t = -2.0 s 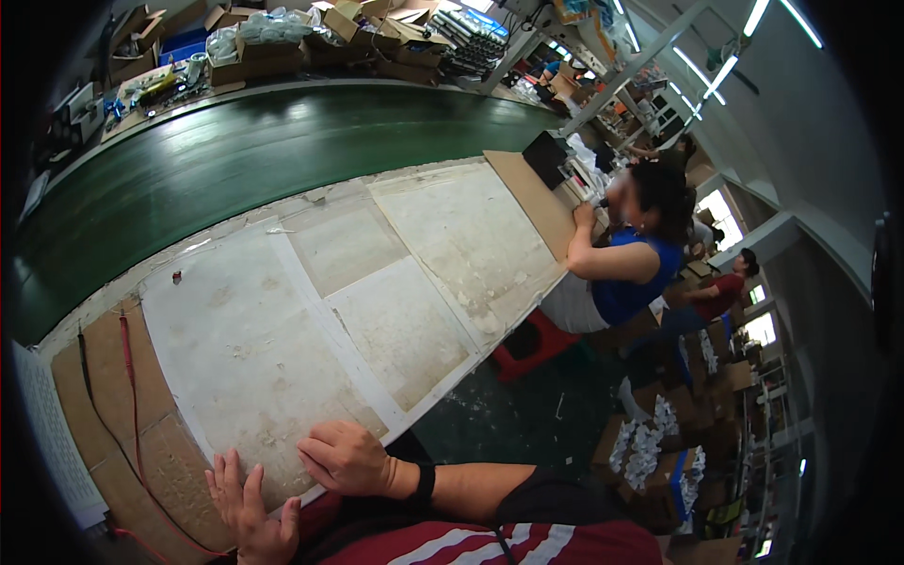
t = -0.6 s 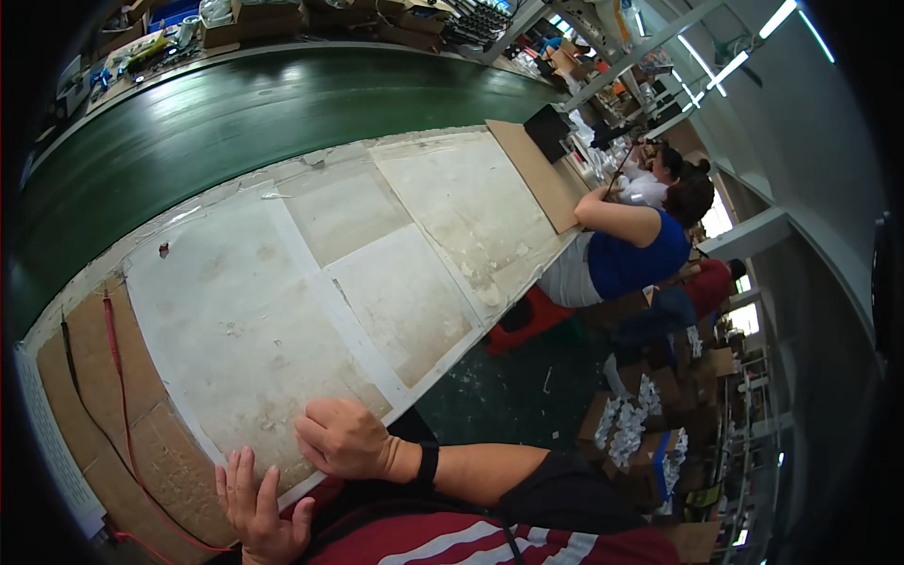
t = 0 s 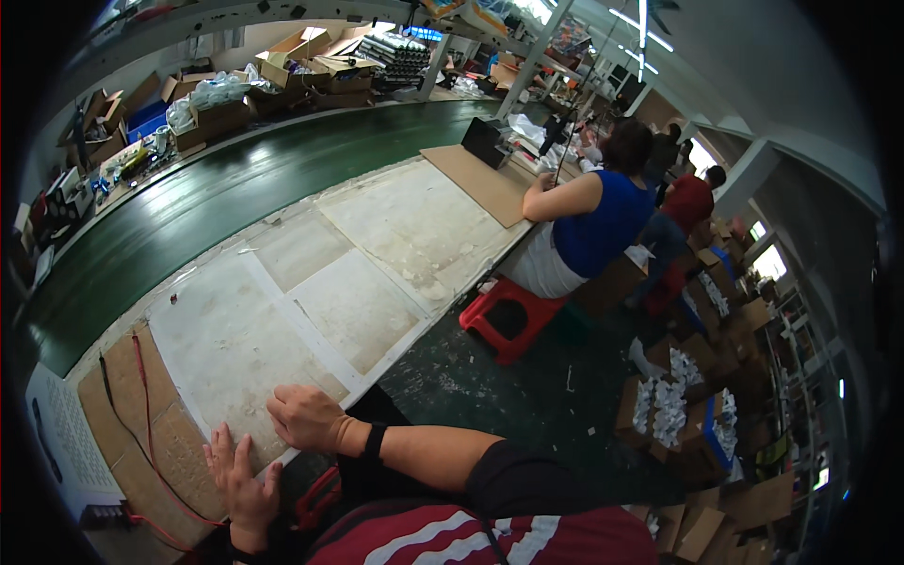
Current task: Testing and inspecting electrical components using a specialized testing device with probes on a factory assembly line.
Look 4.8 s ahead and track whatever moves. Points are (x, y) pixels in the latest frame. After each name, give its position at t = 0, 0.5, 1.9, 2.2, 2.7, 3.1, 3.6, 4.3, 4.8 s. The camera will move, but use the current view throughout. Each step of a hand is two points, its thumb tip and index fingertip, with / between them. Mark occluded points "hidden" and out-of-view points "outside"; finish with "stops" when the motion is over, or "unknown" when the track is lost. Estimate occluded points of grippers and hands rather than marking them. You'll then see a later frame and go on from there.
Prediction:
right hand: (274, 417)/(282, 415) (292, 383)/(294, 381) (312, 362)/(319, 362) stops

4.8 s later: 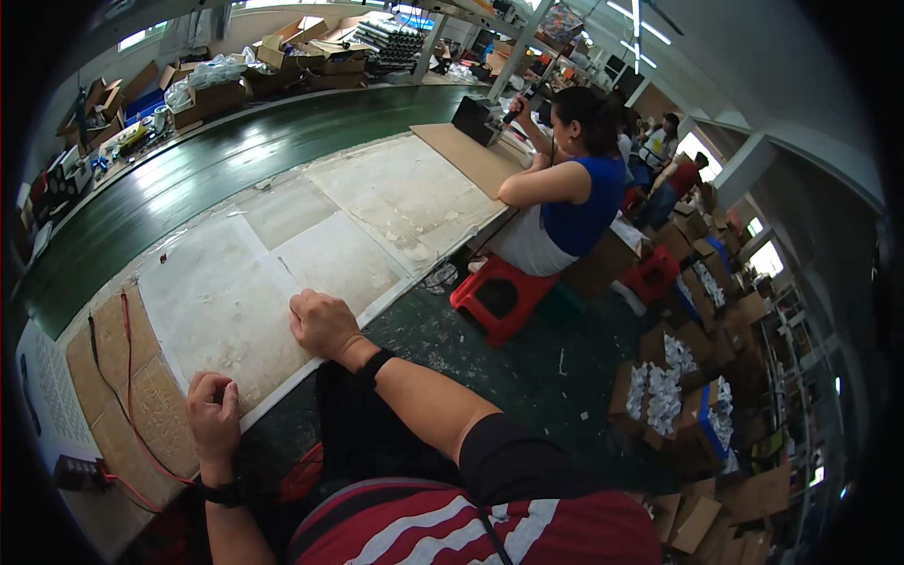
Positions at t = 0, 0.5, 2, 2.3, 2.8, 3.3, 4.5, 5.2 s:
right hand: (292, 313)/(301, 315) (293, 313)/(301, 316) (294, 315)/(301, 317) (299, 315)/(304, 315) (310, 301)/(311, 294) stops

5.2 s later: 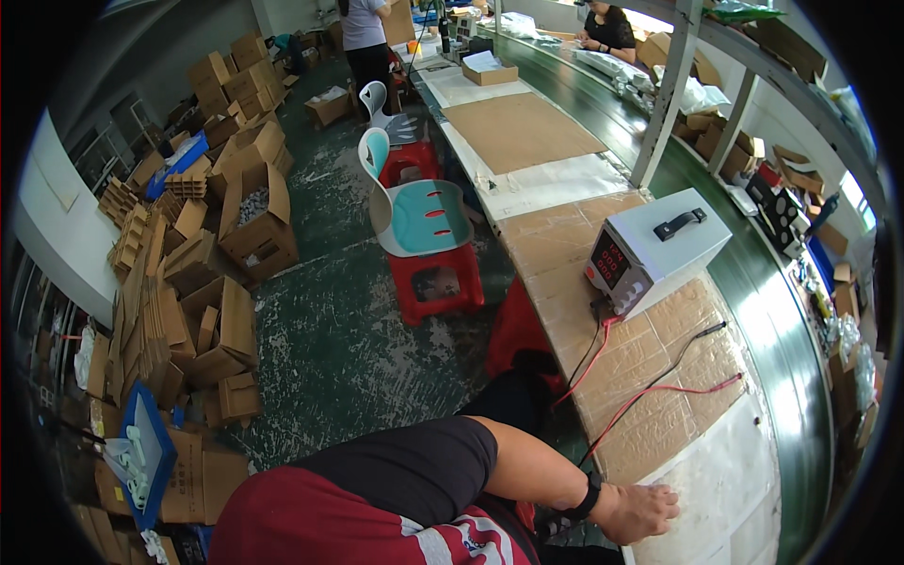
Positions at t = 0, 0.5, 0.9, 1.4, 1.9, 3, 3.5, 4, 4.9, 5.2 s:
left hand: (643, 536)/(647, 529) (651, 532)/(650, 526) (654, 529)/(651, 523) (642, 538)/(648, 531) (633, 533)/(650, 526) (638, 531)/(680, 528) unknown
right hand: outside outside outside outside (636, 494)/(649, 486) (620, 483)/(623, 487) (631, 466)/(642, 467) (623, 465)/(635, 466) stops

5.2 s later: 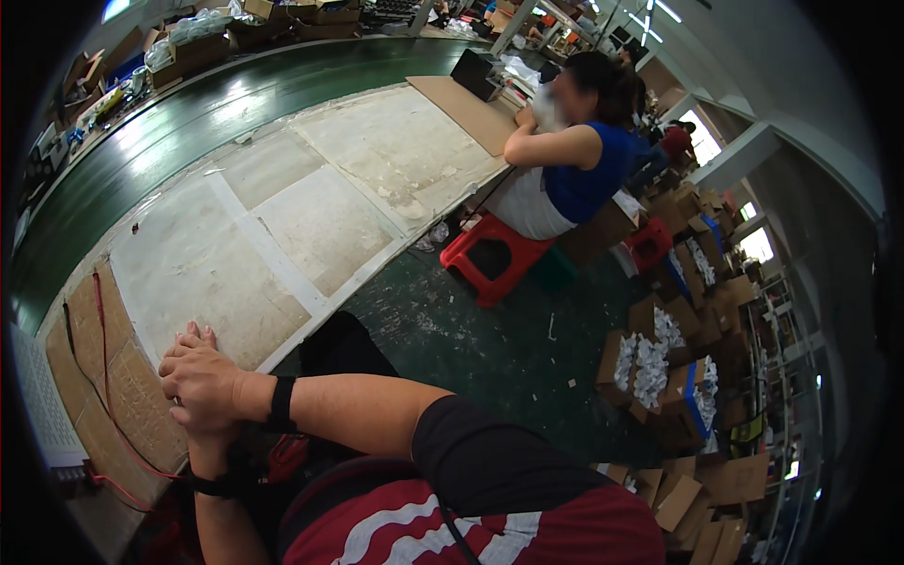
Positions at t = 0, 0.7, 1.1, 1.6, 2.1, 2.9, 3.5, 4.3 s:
right hand: (180, 414)/(178, 399) (185, 430)/(187, 414) (188, 429)/(187, 413) (189, 426)/(186, 411) (187, 419)/(187, 407) (187, 416)/(187, 404) (193, 396)/(188, 394) (236, 458)/(189, 415)

